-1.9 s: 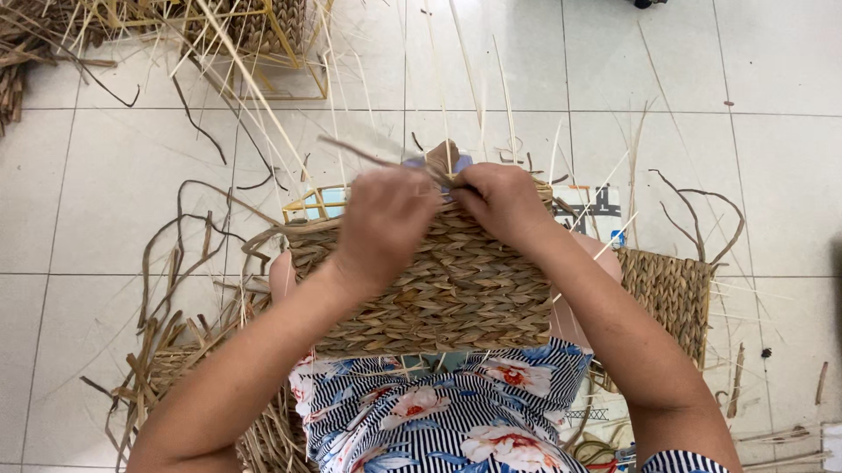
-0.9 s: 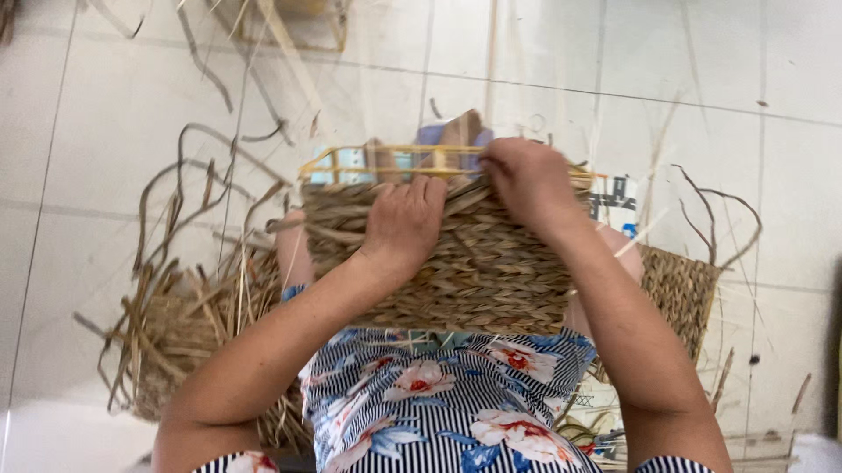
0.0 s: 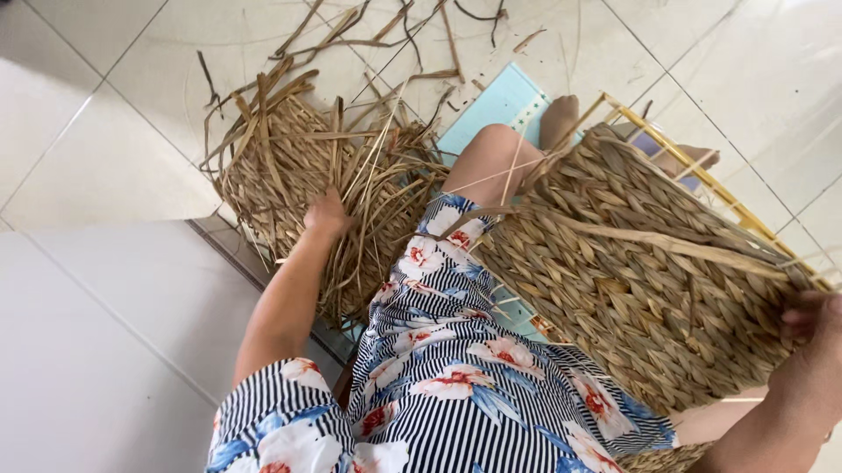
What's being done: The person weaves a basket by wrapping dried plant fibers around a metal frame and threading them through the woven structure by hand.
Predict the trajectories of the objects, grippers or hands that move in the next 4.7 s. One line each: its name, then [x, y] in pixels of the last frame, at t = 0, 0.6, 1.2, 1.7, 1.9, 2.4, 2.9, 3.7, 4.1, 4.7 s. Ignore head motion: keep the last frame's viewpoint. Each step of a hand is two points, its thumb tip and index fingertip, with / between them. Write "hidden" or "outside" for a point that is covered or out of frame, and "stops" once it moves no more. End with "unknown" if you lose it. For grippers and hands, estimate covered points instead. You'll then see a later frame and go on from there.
woven basket on yellow metal frame: [638, 269] [676, 284] [666, 285] [665, 286] [666, 287] [667, 290] [670, 290] [676, 289] stops
dried plant fiber strand: hidden hidden hidden hidden hidden hidden [351, 157] [425, 180] [562, 297] [591, 246]
left hand: [355, 210]/[328, 184] [362, 196]/[353, 182] [393, 213]/[390, 210] [383, 212]/[369, 194] [378, 211]/[366, 192] [398, 215]/[390, 214] [359, 178]/[363, 179] [410, 209]/[411, 204] [484, 293]/[496, 281] [474, 195]/[481, 168]
right hand: [825, 311]/[800, 310] outside outside/[841, 340] [832, 341]/[829, 341] [828, 340]/[825, 342] [819, 334]/[816, 336] [817, 334]/[815, 336] [742, 313]/[743, 310] [675, 311]/[685, 274] [716, 311]/[719, 295]

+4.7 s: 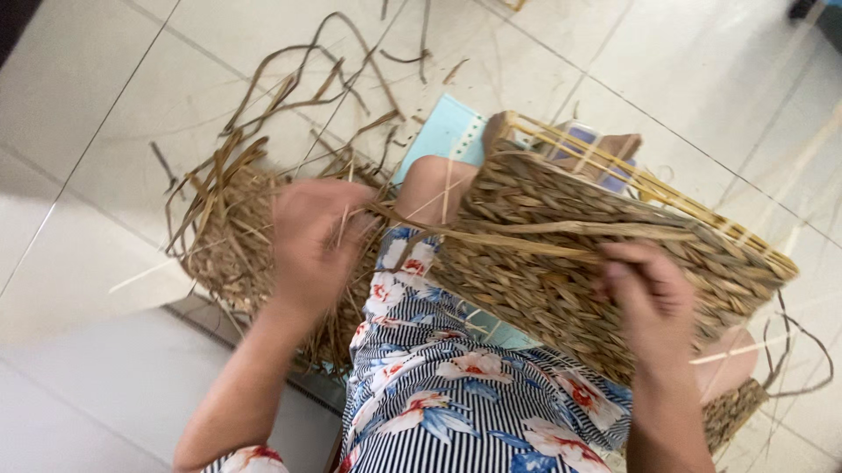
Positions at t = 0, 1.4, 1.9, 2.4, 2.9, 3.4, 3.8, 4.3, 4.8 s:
woven basket on yellow metal frame: [599, 260] [559, 271] [554, 271] [561, 272] [559, 274] [555, 271] [556, 268] [560, 271] [564, 275]
dried plant fiber strand: [487, 240] [518, 221] [546, 214] [542, 219] [538, 191] [550, 126] [507, 196] [514, 180] [489, 153]
left hand: [367, 223]/[367, 198] [652, 224]/[655, 221] [636, 192]/[637, 183] [582, 102]/[567, 85] [676, 182]/[659, 204] [650, 248]/[683, 236] [615, 193]/[615, 190] [620, 205]/[631, 197] [604, 184]/[597, 175]
right hand: [613, 267]/[610, 253] [688, 223]/[688, 220] [688, 221]/[690, 216] [662, 215]/[672, 211] [675, 223]/[684, 215] [643, 211]/[655, 203] [661, 205]/[662, 195] [669, 205]/[666, 194] [636, 217]/[644, 199]

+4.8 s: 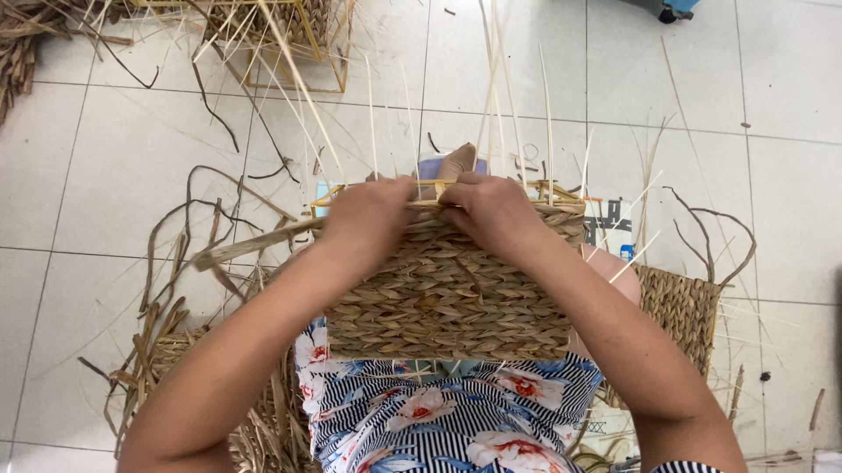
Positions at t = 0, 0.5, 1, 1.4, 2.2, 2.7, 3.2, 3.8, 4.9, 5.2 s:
dried plant fiber strand: [296, 230] [323, 162] [434, 337] [399, 318] [330, 270] [329, 262] [344, 278] [342, 182] [387, 183] [408, 206]
left hand: [409, 204]/[401, 199] [421, 249]/[419, 237] [453, 206]/[458, 191] [451, 203]/[458, 193] [445, 219]/[461, 225] [442, 222]/[459, 230] [433, 215]/[441, 203] [404, 200]/[410, 204] [360, 162]/[365, 165] [410, 196]/[395, 194]
right hand: [447, 216]/[443, 200] [449, 205]/[454, 193] [460, 212]/[473, 202] [464, 223]/[461, 210] [459, 212]/[456, 190] [455, 223]/[444, 193] [455, 234]/[456, 208] [461, 240]/[462, 228] [454, 233]/[461, 219] [457, 228]/[459, 206]

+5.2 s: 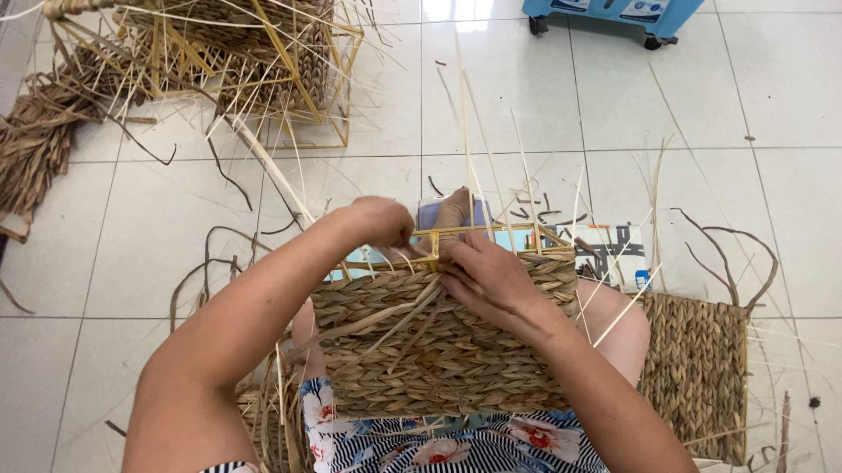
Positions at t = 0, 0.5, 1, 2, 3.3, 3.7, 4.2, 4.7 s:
dried plant fiber strand: [401, 252] hidden hidden hidden [363, 306] [325, 350] [336, 407] [300, 341]
left hand: [402, 243]/[388, 242] [251, 138]/[238, 135] [417, 265]/[421, 268] [407, 212]/[404, 237] [377, 329]/[371, 314] [413, 350]/[414, 321] [387, 337]/[400, 312] [420, 351]/[407, 316]
right hand: [443, 281]/[442, 259] [450, 271]/[444, 252] [450, 273]/[452, 261] [406, 256]/[400, 252] outside/[386, 419] outside/[319, 467] outside [427, 254]/[419, 232]

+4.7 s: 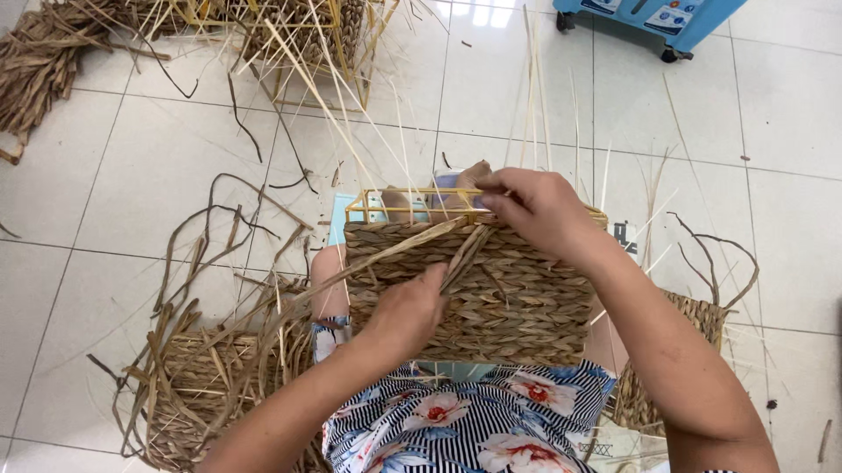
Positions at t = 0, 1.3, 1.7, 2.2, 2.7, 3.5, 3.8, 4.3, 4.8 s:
dried plant fiber strand: [335, 279] [324, 235] [324, 234] [310, 227] [350, 145] [319, 242] [323, 241] [311, 244] [370, 198]
left hand: [449, 301]/[437, 269] [446, 246]/[440, 221] [412, 231]/[415, 221] [410, 210]/[394, 204] [413, 201]/[406, 210] [394, 212]/[395, 212] [424, 242]/[401, 239] [388, 222]/[395, 216] [383, 199]/[368, 179]
right hand: [480, 202]/[473, 181] [440, 222]/[442, 211] [451, 206]/[453, 199] [454, 209]/[456, 199] [437, 211]/[440, 201] [434, 199]/[432, 194] [437, 201]/[434, 199] [433, 199]/[430, 197] [414, 212]/[420, 206]

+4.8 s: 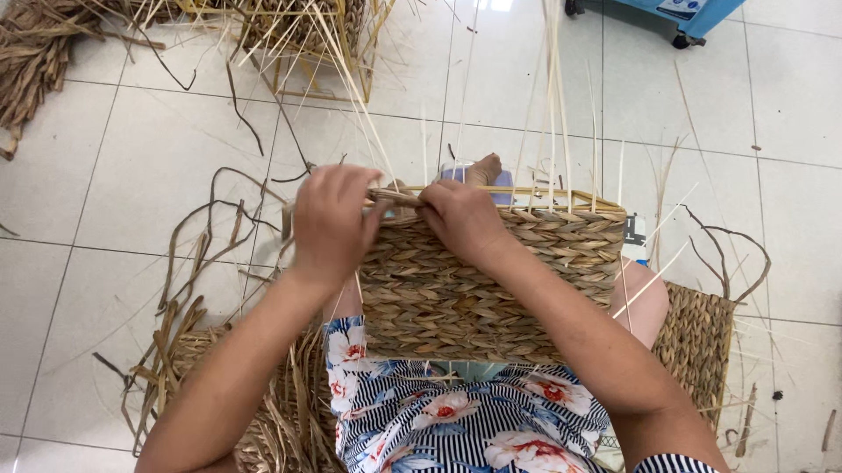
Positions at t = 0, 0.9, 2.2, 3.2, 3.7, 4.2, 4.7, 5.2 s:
dried plant fiber strand: [375, 194] [318, 219] [319, 182] hidden hidden [275, 240] [317, 188] hidden
left hand: [390, 197]/[375, 176] [393, 216]/[393, 190] [402, 221]/[395, 216] [370, 219]/[371, 209] [375, 212]/[376, 202] [367, 217]/[363, 210] [361, 207]/[380, 221] [360, 222]/[355, 218]
right hand: [420, 209]/[426, 203] [430, 207]/[430, 205] [406, 212]/[410, 202] [404, 205]/[406, 201] [405, 201]/[405, 194] [387, 207]/[391, 200] [401, 211]/[403, 201] [384, 208]/[381, 199]

